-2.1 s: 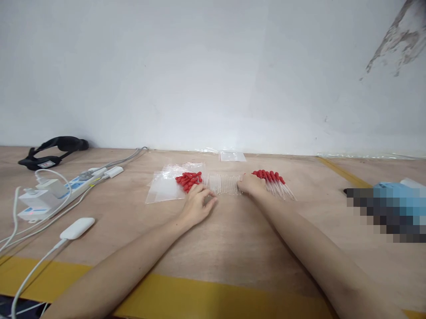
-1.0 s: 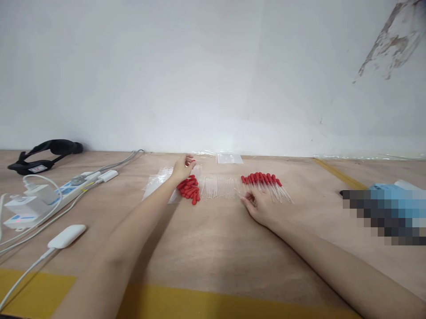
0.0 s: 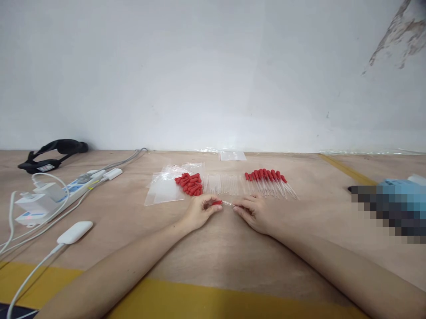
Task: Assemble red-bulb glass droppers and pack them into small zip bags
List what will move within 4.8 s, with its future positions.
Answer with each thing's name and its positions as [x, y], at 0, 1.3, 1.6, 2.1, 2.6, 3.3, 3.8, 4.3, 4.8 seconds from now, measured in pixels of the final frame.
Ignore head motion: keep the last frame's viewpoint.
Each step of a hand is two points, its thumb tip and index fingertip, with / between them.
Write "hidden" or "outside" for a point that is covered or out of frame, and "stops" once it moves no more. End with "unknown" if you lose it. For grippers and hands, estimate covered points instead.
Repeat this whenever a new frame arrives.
red rubber bulb: [217, 203] [218, 213] [219, 212] [256, 176] hidden hidden hidden hidden hidden
clear glass dropper tube: [231, 205] [230, 213] [230, 212] [258, 184] hidden hidden hidden hidden hidden
red rubber bulb: hidden hidden hidden hidden hidden hidden [189, 174] [221, 201] [221, 201]
clear glass dropper tube: hidden hidden hidden hidden hidden [243, 190] [244, 193] [236, 202] [233, 204]
left hand: [222, 207]/[221, 204] [225, 216]/[226, 215] [225, 215]/[225, 212] [220, 210]/[220, 208] [220, 211]/[220, 209] [192, 173]/[190, 174] [197, 176]/[193, 178] [223, 204]/[227, 201] [226, 203]/[224, 205]
right hand: [236, 208]/[232, 207] [234, 212]/[236, 221] [234, 212]/[236, 220] [255, 179]/[259, 188] [244, 181]/[248, 185] [250, 193]/[251, 195] [250, 197]/[246, 197] [242, 205]/[242, 206] [238, 209]/[241, 214]

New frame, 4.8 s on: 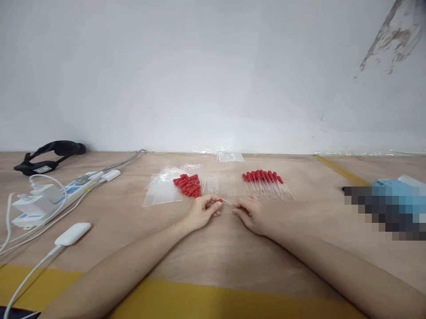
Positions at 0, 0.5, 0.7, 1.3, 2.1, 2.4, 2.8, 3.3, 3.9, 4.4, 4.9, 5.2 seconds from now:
red rubber bulb: [219, 201] [220, 210] [220, 211] [218, 209] [256, 177] hidden hidden hidden hidden hidden hidden hidden
clear glass dropper tube: [230, 204] [232, 210] [232, 210] [228, 209] [259, 184] hidden hidden hidden hidden hidden hidden hidden
red rubber bulb: hidden hidden hidden hidden hidden hidden hidden [178, 171] [176, 165] [218, 203] stops
clear glass dropper tube: hidden hidden hidden hidden hidden hidden [233, 187] [245, 193] [243, 193] [236, 202] [232, 205] [231, 206]
left hand: [223, 203]/[222, 205] [224, 211]/[226, 213] [225, 212]/[226, 214] [223, 213]/[225, 211] [219, 211]/[221, 209] [220, 211]/[222, 209] [220, 211]/[222, 210] [184, 176]/[182, 170] [178, 167]/[180, 164] [222, 208]/[213, 205] [221, 204]/[214, 203] [224, 208]/[223, 207]
right hand: [235, 209]/[238, 214] [239, 211]/[238, 215] [241, 209]/[237, 213] [233, 210]/[234, 216] [253, 179]/[258, 186] [242, 182]/[246, 187] [235, 184]/[237, 184] [246, 192]/[248, 195] [248, 198]/[243, 194] [242, 205]/[238, 204] [237, 209]/[233, 207] [235, 212]/[233, 213]

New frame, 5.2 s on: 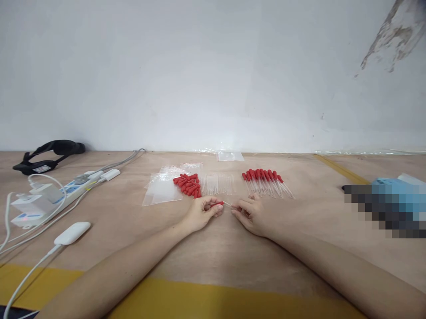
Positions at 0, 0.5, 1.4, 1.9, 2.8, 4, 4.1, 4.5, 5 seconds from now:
red rubber bulb: [219, 204] [217, 210] [218, 209] [241, 175] hidden hidden hidden hidden hidden
clear glass dropper tube: [231, 206] [230, 210] [229, 210] [243, 183] hidden hidden hidden hidden hidden
red rubber bulb: hidden hidden hidden hidden hidden [183, 170] [185, 169] [213, 203] [216, 204]
clear glass dropper tube: hidden hidden hidden hidden [232, 186] [237, 195] [238, 195] [235, 198] [230, 205]
left hand: [223, 207]/[222, 206] [224, 212]/[223, 213] [223, 213]/[224, 205] [218, 212]/[219, 208] [219, 213]/[220, 210] [191, 169]/[191, 166] [190, 169]/[191, 166] [218, 206]/[214, 203] [220, 210]/[217, 203]
right hand: [234, 211]/[233, 212] [236, 210]/[230, 212] [232, 211]/[233, 217] [243, 178]/[246, 184] [235, 182]/[238, 183] [247, 197]/[244, 200] [246, 198]/[244, 201] [244, 201]/[237, 198] [236, 208]/[232, 207]

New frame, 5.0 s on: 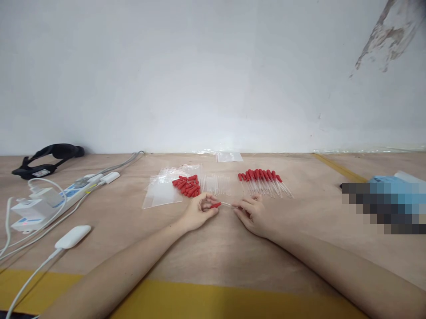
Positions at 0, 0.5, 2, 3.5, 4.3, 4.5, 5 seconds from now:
red rubber bulb: [216, 205] [216, 206] [241, 173] hidden hidden hidden hidden
clear glass dropper tube: [230, 206] [228, 209] [248, 181] hidden hidden hidden hidden
red rubber bulb: hidden hidden hidden hidden [194, 171] [191, 165] [214, 198]
clear glass dropper tube: hidden hidden hidden [231, 178] [235, 194] [235, 194] [230, 200]
left hand: [220, 211]/[217, 203] [220, 209]/[220, 210] [218, 211]/[219, 203] [205, 195]/[204, 198] [196, 175]/[197, 175] [192, 166]/[193, 164] [217, 202]/[209, 201]
right hand: [236, 209]/[232, 208] [231, 213]/[230, 214] [247, 182]/[252, 191] [234, 182]/[235, 186] [241, 199]/[237, 194] [241, 199]/[237, 197] [239, 203]/[234, 202]

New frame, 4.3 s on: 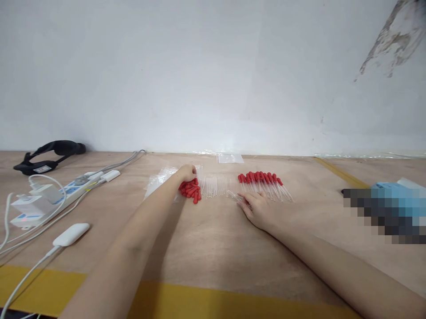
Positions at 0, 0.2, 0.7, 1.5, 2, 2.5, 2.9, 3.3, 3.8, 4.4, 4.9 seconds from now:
red rubber bulb: [194, 172] [191, 165] [213, 200] [215, 204] [215, 211] [215, 214] [236, 180] [248, 177] hidden hidden hidden
clear glass dropper tube: [235, 196] [235, 196] [230, 202] [227, 207] [227, 210] [226, 214] [246, 187] [251, 186] hidden hidden hidden
left hand: [196, 176]/[197, 176] [193, 166]/[194, 164] [217, 204]/[209, 203] [218, 207]/[218, 207] [220, 213]/[220, 213] [221, 216]/[221, 215] [218, 214]/[220, 202] [218, 213]/[219, 208] [219, 214]/[220, 209] [185, 174]/[189, 175] [186, 177]/[186, 177]
right hand: [241, 202]/[237, 196] [241, 201]/[236, 199] [238, 205]/[234, 204] [231, 211]/[228, 213] [233, 210]/[230, 213] [230, 213]/[231, 220] [247, 189]/[248, 197] [248, 182]/[252, 188] [236, 185]/[239, 188] [242, 192]/[240, 190] [241, 196]/[238, 195]

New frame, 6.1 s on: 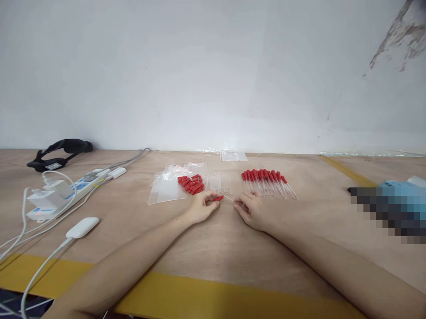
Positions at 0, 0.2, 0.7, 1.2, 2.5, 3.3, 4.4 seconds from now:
red rubber bulb: [218, 198] [218, 199] [220, 207] [219, 208] [240, 176] stops
clear glass dropper tube: [232, 200] [230, 202] [231, 205] [229, 207] [243, 184] hidden hidden
red rubber bulb: hidden hidden hidden hidden hidden [191, 175] [214, 193]
left hand: [221, 203]/[222, 198] [222, 202]/[223, 201] [224, 207]/[225, 209] [224, 210]/[224, 209] [220, 206]/[221, 201] [197, 175]/[198, 177] [217, 196]/[211, 195]
right hand: [237, 205]/[236, 206] [236, 206]/[235, 208] [238, 205]/[234, 207] [233, 206]/[234, 211] [241, 181]/[243, 180] [239, 186]/[240, 186] [242, 196]/[239, 196]

